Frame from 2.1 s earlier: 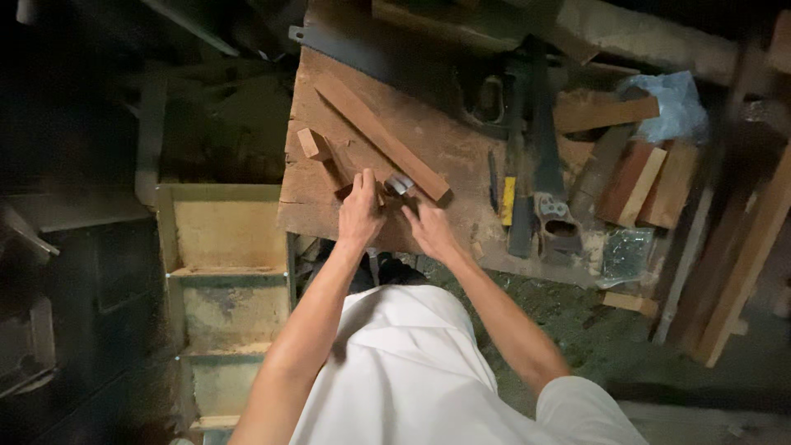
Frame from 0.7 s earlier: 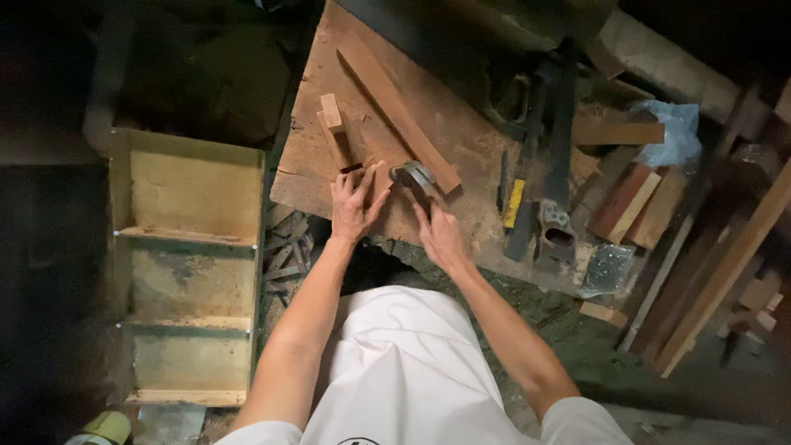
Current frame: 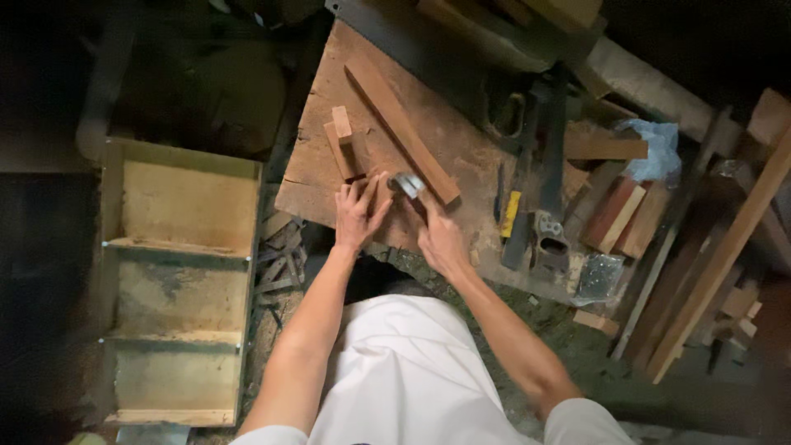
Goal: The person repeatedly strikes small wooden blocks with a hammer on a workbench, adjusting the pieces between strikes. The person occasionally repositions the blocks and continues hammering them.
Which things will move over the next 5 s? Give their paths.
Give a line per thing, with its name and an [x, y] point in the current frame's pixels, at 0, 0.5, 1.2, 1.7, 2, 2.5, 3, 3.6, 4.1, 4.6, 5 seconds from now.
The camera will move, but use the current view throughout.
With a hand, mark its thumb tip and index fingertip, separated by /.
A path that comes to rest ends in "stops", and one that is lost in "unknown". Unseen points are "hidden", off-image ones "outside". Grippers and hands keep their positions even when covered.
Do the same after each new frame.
claw hammer with dark handle: [414, 198] [422, 202] [438, 195] [421, 203] [425, 204] [429, 207] [419, 196] [436, 193] [437, 196] [427, 198] [435, 191]
small joined wooden blocks: [378, 192] [381, 190] [383, 190] [383, 189] [385, 184] [387, 194] [389, 196] [391, 206] [399, 189] [401, 195] [402, 196]
left hand: [389, 202]/[379, 174] [389, 202]/[377, 176] [389, 201]/[377, 176] [390, 205]/[380, 174] [389, 203]/[381, 172] [388, 208]/[383, 181] [388, 213]/[388, 185] [391, 210]/[386, 190] [392, 201]/[394, 157] [401, 201]/[401, 166] [404, 201]/[401, 169]
right hand: [428, 232]/[429, 200] [424, 224]/[429, 208] [437, 227]/[438, 208] [431, 239]/[435, 205] [427, 227]/[436, 202] [426, 226]/[432, 223] [423, 219]/[434, 215] [442, 211]/[453, 211] [442, 226]/[447, 201] [434, 222]/[437, 198] [438, 214]/[442, 194]

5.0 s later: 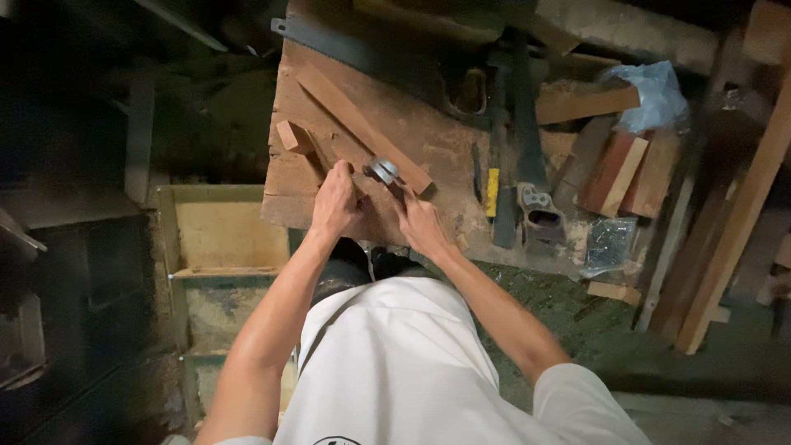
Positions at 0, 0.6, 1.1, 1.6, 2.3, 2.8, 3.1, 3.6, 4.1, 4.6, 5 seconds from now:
claw hammer with dark handle: [391, 183] [383, 181] [406, 182] [390, 201] [387, 205] [382, 200] [384, 197] [389, 192] [397, 188] stops
left hand: [363, 200]/[349, 169] [363, 199]/[349, 173] [355, 218]/[338, 193] [351, 215]/[340, 189] [348, 214]/[333, 190] [348, 216]/[333, 192] [349, 215]/[334, 191] [347, 216]/[332, 192] [349, 218]/[333, 194] [365, 204]/[348, 183] [365, 216]/[351, 191]
right hand: [398, 205]/[400, 185] [393, 204]/[396, 189] [410, 199]/[414, 194] [394, 223]/[400, 219] [387, 222]/[397, 215] [384, 224]/[394, 219] [382, 217]/[396, 211] [388, 222]/[399, 209] [394, 213]/[404, 205] [396, 208]/[406, 198] [401, 206]/[408, 190]

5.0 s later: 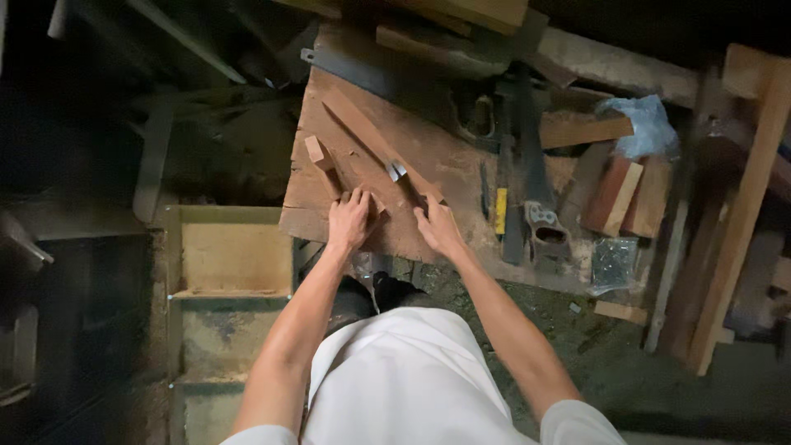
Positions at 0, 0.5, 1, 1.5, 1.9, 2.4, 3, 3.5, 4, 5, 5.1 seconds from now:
claw hammer with dark handle: [407, 187] [409, 179] [404, 171] [382, 172] [395, 175] [407, 196] [410, 207] [413, 210] [415, 215] [411, 214] [410, 207]
small joined wooden blocks: [372, 205] [357, 202] [327, 221] [326, 219] [340, 208] [357, 193] [368, 195] stops
left hand: [378, 216]/[366, 191] [364, 207]/[352, 188] [309, 201]/[317, 176] [307, 204]/[324, 178] [343, 210]/[329, 181] [362, 202]/[352, 177] [369, 204]/[361, 178] stops
right hand: [415, 206]/[421, 191] [417, 198]/[425, 184] [412, 196]/[414, 186] [383, 198]/[391, 194] [405, 198]/[409, 198] [415, 218]/[422, 215] [419, 233]/[422, 215] [417, 230]/[421, 222] [419, 238]/[422, 227] [414, 231]/[418, 219] [413, 229]/[417, 228]

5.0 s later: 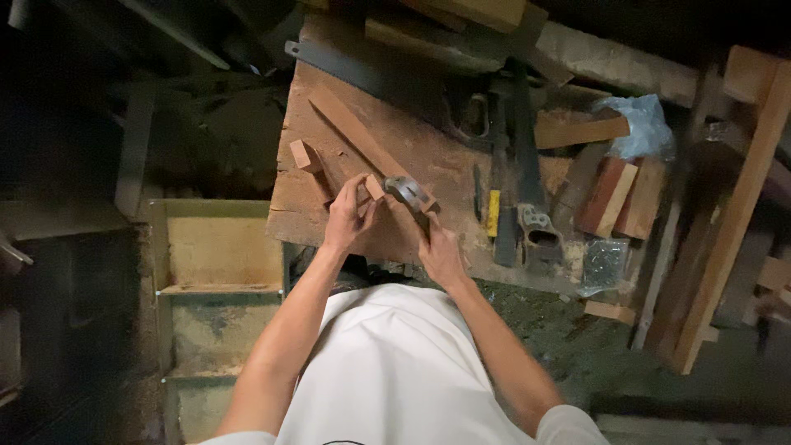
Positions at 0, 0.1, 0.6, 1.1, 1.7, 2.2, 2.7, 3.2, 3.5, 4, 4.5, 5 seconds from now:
claw hammer with dark handle: [415, 208] [414, 200] [416, 205] [416, 205] [415, 204] [417, 204] [412, 203] [413, 206] [414, 210] [420, 208] [404, 186] [397, 184]
left hand: [373, 199]/[363, 174] [371, 200]/[365, 173] [372, 203]/[364, 175] [372, 203]/[366, 175] [371, 204]/[365, 175] [374, 204]/[366, 175] [373, 205]/[364, 177] [372, 204]/[363, 176] [371, 205]/[364, 177] [368, 200]/[357, 167] [364, 189]/[357, 172] [364, 186]/[358, 174]
right hand: [418, 224]/[421, 212] [417, 222]/[420, 221] [409, 215]/[411, 201] [412, 217]/[403, 194] [410, 218]/[405, 201] [419, 226]/[410, 202] [412, 221]/[403, 198] [410, 222]/[401, 206] [415, 228]/[406, 208] [414, 219]/[413, 213] [393, 186]/[396, 188] [389, 186]/[389, 179]

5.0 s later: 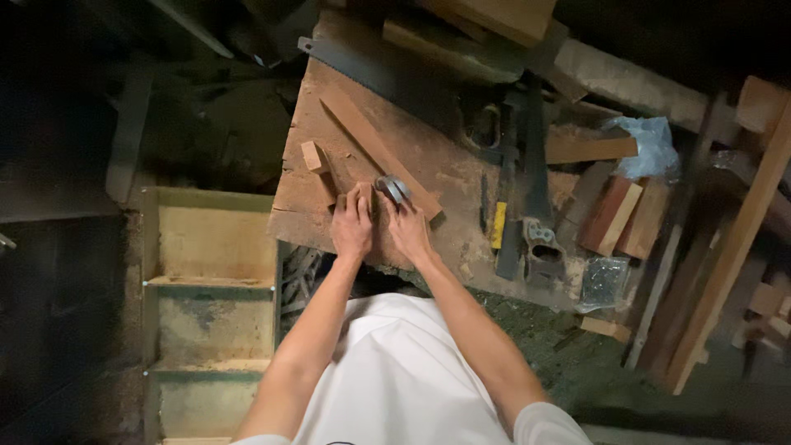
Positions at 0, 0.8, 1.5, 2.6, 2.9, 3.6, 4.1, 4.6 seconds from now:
claw hammer with dark handle: [398, 198] [397, 191] [402, 185] [404, 177] [417, 177] [424, 205] [424, 210] [422, 214]
small joined wooden blocks: [362, 199] [363, 198] [364, 199] [367, 201] [369, 199] [383, 195] stops
left hand: [364, 197]/[359, 184] [366, 194]/[362, 180] [367, 197]/[362, 183] [371, 198]/[363, 182] [380, 201]/[369, 186] [385, 207]/[379, 179] stops
right hand: [389, 199]/[390, 192] [386, 194]/[386, 188] [390, 186]/[396, 185] [395, 181]/[406, 182] [407, 180]/[418, 175] [415, 214]/[416, 209] [421, 234]/[416, 208] [423, 231]/[412, 209]

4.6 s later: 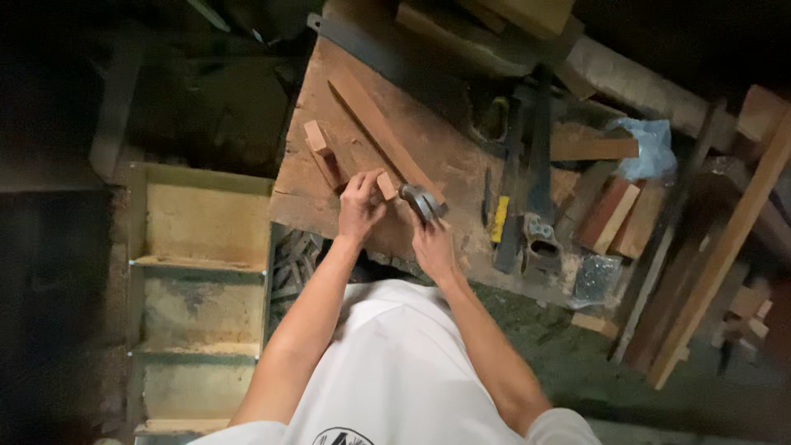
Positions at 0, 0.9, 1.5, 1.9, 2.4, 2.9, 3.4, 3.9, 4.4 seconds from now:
claw hammer with dark handle: [423, 210] [425, 205] [429, 201] [434, 201] [440, 194] [431, 183] [430, 178] [409, 167] [397, 164]
small joined wooden blocks: [383, 188] [383, 189] [384, 188] [384, 188] [378, 179] [384, 189] [368, 189] [319, 178] [322, 162]
left hand: [381, 200]/[381, 170] [381, 202]/[381, 170] [386, 198]/[381, 171] [383, 199]/[382, 171] [381, 189]/[377, 160] [392, 181]/[380, 158] [381, 179]/[363, 163] [293, 161]/[314, 154] [304, 140]/[305, 141]
right hand: [422, 227]/[413, 204] [421, 228]/[414, 201] [427, 225]/[419, 199] [430, 225]/[424, 199] [429, 206]/[436, 187] [427, 189]/[427, 189] [426, 186]/[429, 190] [400, 181]/[405, 178] [389, 181]/[401, 188]

